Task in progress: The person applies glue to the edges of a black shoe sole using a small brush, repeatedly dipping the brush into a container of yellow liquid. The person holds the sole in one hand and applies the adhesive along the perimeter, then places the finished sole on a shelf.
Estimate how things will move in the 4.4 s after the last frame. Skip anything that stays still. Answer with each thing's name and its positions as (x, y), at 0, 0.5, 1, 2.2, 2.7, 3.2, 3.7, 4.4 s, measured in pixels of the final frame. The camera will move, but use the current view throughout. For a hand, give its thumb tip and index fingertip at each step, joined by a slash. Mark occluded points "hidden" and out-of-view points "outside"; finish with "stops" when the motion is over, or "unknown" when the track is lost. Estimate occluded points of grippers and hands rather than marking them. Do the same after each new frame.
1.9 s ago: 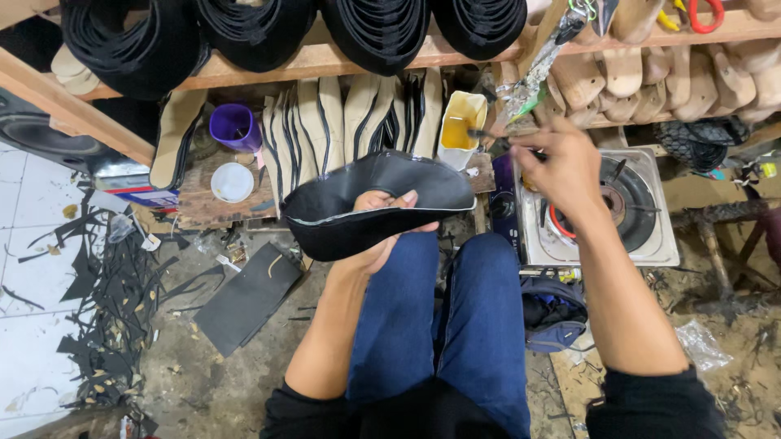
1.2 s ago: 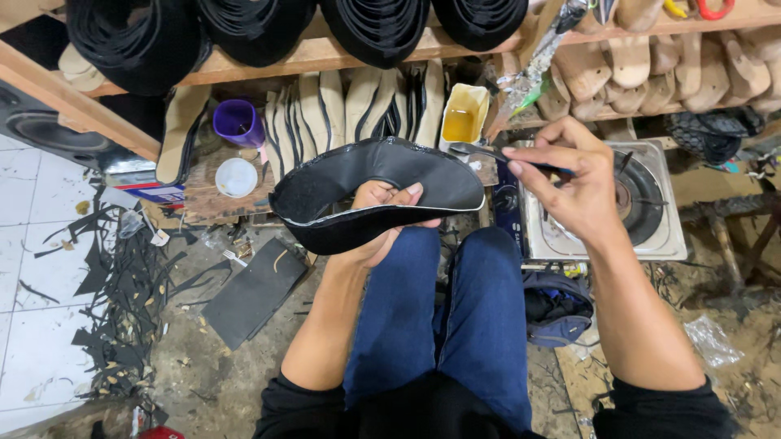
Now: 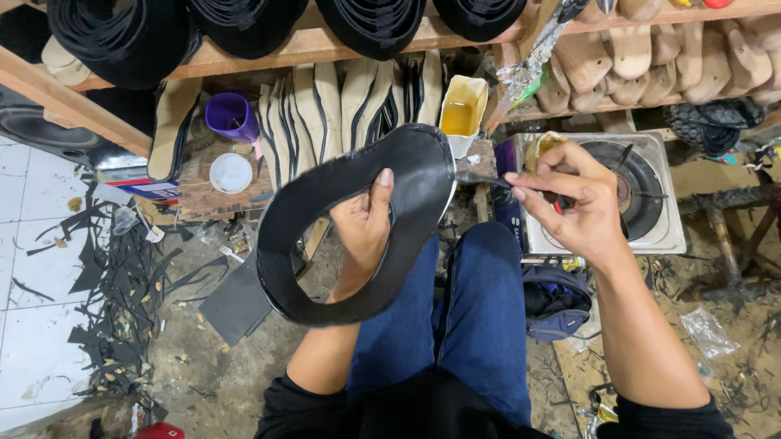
black shoe upper: (366, 213) (384, 220) (392, 224) (360, 205) (374, 181) (403, 183) (404, 185) (424, 196)
small glue brush: (500, 183) (492, 168) (489, 171) hidden (504, 137) (500, 143) (495, 178) (491, 195)
left hand: (387, 182)/(392, 171) (412, 187)/(410, 168) (410, 177)/(394, 141) (403, 194)/(408, 185) (426, 188)/(428, 164) (444, 189)/(446, 170) (440, 180)/(431, 186) (420, 162)/(398, 129)
right hand: (516, 194)/(512, 175) (502, 185)/(506, 165) (501, 189)/(507, 171) (465, 109)/(468, 108) (513, 142)/(514, 132) (508, 162)/(514, 143) (499, 188)/(503, 172) (502, 208)/(505, 192)

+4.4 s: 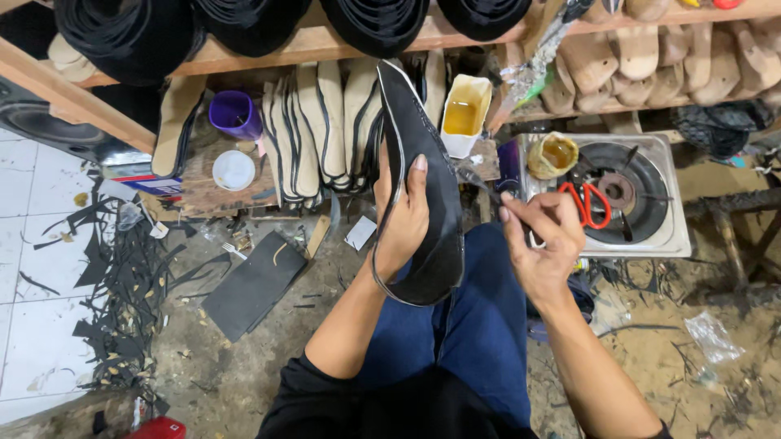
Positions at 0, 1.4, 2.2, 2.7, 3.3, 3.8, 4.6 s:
black shoe upper: (425, 195) (415, 186) (393, 204) (373, 203) (392, 216) (390, 216) (423, 145)
small glue brush: (493, 195) (493, 217) (524, 143) (524, 169) (471, 168) (494, 168) (555, 247)
left hand: (421, 161)/(399, 128) (412, 157)/(393, 123) (440, 236)/(454, 198) (409, 185)/(421, 181) (449, 228)/(462, 221) (435, 215)/(446, 198) (391, 107)/(408, 117)
right hand: (504, 208)/(507, 192) (517, 230)/(515, 214) (548, 160)/(548, 145) (557, 184)/(555, 167) (508, 180)/(495, 161) (530, 179)/(528, 162) (482, 273)/(577, 198)

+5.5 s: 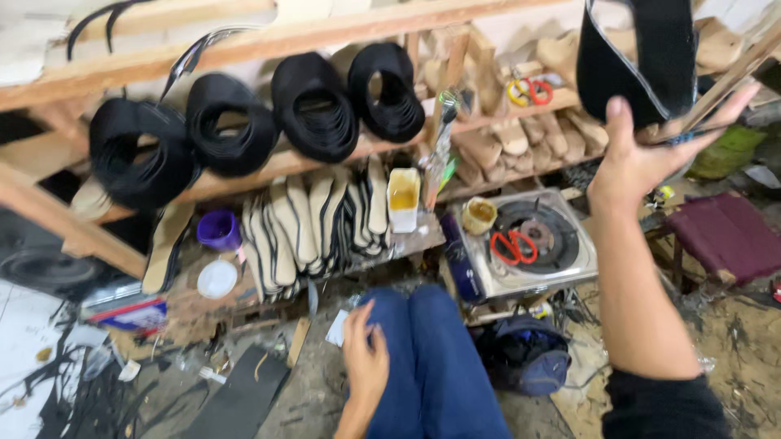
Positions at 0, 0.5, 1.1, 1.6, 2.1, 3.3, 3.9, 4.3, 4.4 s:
black shoe upper: (383, 83) (383, 83) (383, 83) (383, 93) (391, 135) (375, 303) (393, 277) (384, 260) (389, 263)
small glue brush: (683, 137) (655, 144) (629, 151) (584, 270) (566, 268) (484, 247) (487, 243) (513, 223) (505, 216)
left hand: (376, 327)/(370, 301) (359, 345)/(352, 318) (382, 170)/(361, 161) (373, 147)/(346, 140) (382, 208)/(371, 188) (422, 276)/(404, 263) (433, 271)/(414, 243) (416, 277)/(397, 248) (419, 282)/(398, 253)

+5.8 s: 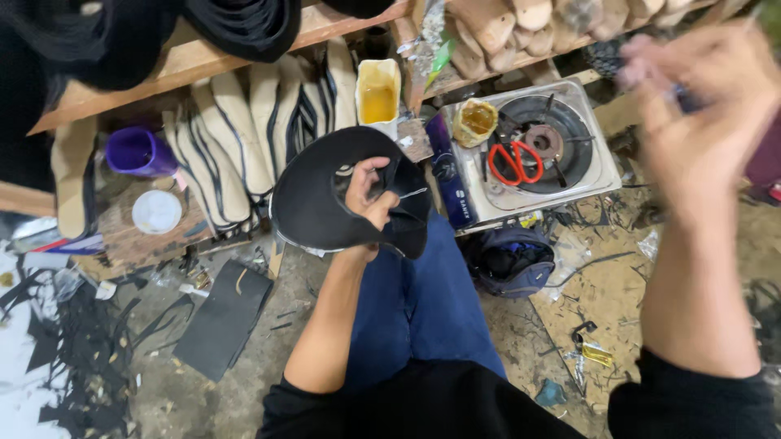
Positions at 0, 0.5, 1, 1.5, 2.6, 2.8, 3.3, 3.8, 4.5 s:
black shoe upper: (347, 195) (327, 195) (332, 215) (346, 224) (313, 229) (301, 231) (323, 228) (347, 219) (337, 239)
small glue brush: (686, 98) (399, 192) (386, 183) (406, 205) (367, 210) (368, 229) (390, 236) (406, 223) (485, 167)
left hand: (396, 198)/(386, 162) (371, 199)/(359, 162) (359, 204)/(343, 168) (363, 213)/(348, 174) (354, 226)/(336, 176) (344, 232)/(328, 180) (354, 227)/(333, 179) (364, 225)/(343, 181) (367, 216)/(336, 183)
right hand: (634, 77)/(631, 65) (420, 201)/(403, 188) (412, 191)/(397, 180) (418, 208)/(411, 205) (378, 213)/(371, 204) (381, 238)/(373, 232) (396, 238)/(390, 234) (422, 234)/(412, 228) (445, 207)/(480, 125)

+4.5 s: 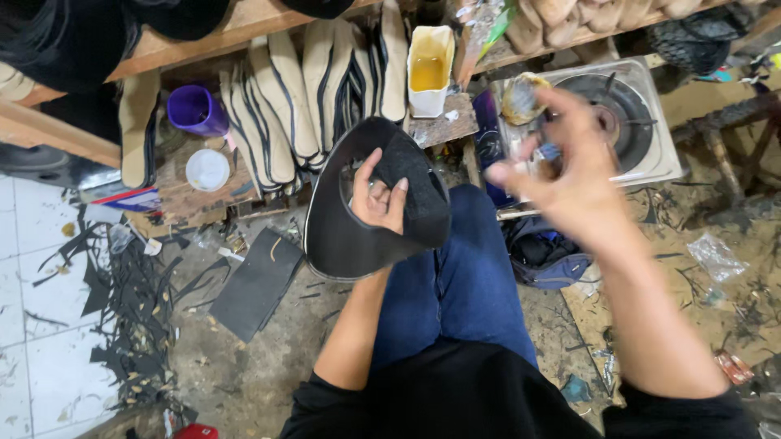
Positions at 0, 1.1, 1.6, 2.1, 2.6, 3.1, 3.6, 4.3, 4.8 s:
black shoe upper: (376, 207) (428, 237) (448, 234) (426, 252) (439, 205) (410, 221) (351, 197) (319, 216) (329, 153)
small glue brush: (539, 137) (454, 156) (457, 163) (456, 167) (461, 155) (466, 116) (468, 65) (445, 69) (493, 81)
left hand: (408, 187)/(380, 151) (437, 186)/(431, 172) (440, 176)/(436, 179) (443, 192)/(440, 205) (431, 177)/(412, 189) (432, 196)/(436, 180) (393, 193)/(396, 183) (362, 200)/(364, 193) (371, 181)/(372, 173)
right hand: (493, 177)/(538, 93) (450, 194)/(482, 116) (447, 205)/(472, 122) (454, 203)/(488, 120) (454, 191)/(501, 113) (443, 159)/(455, 101) (475, 91)/(474, 66) (465, 58)/(470, 62) (497, 82)/(496, 71)

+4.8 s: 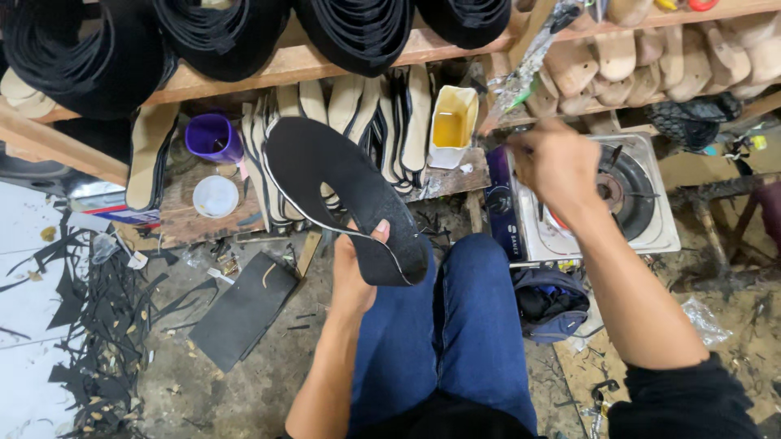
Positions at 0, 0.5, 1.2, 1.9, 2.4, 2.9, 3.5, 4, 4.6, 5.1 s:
black shoe upper: (345, 198) (351, 145) (360, 159) (371, 230) (403, 271) (423, 284) (400, 297) (416, 283) (351, 309) (334, 300)
small glue brush: (512, 145) (495, 188) (491, 197) (483, 210) (478, 218) (479, 208) (488, 207) (485, 230) (463, 126) (472, 119)
left hand: (384, 229)/(386, 220) (418, 208)/(427, 188) (420, 214)/(428, 190) (399, 202)/(393, 169) (378, 195)/(371, 172) (376, 191)/(372, 171) (380, 189)/(365, 163) (383, 203)/(351, 173) (352, 211)/(302, 175) (333, 214)/(336, 199)
right hand: (516, 147)/(516, 137) (500, 198)/(504, 185) (504, 206)/(507, 192) (505, 220)/(507, 208) (504, 229)/(506, 216) (504, 221)/(507, 210) (509, 228)/(509, 214) (491, 237)/(495, 225) (483, 126)/(491, 123) (494, 125)/(505, 126)

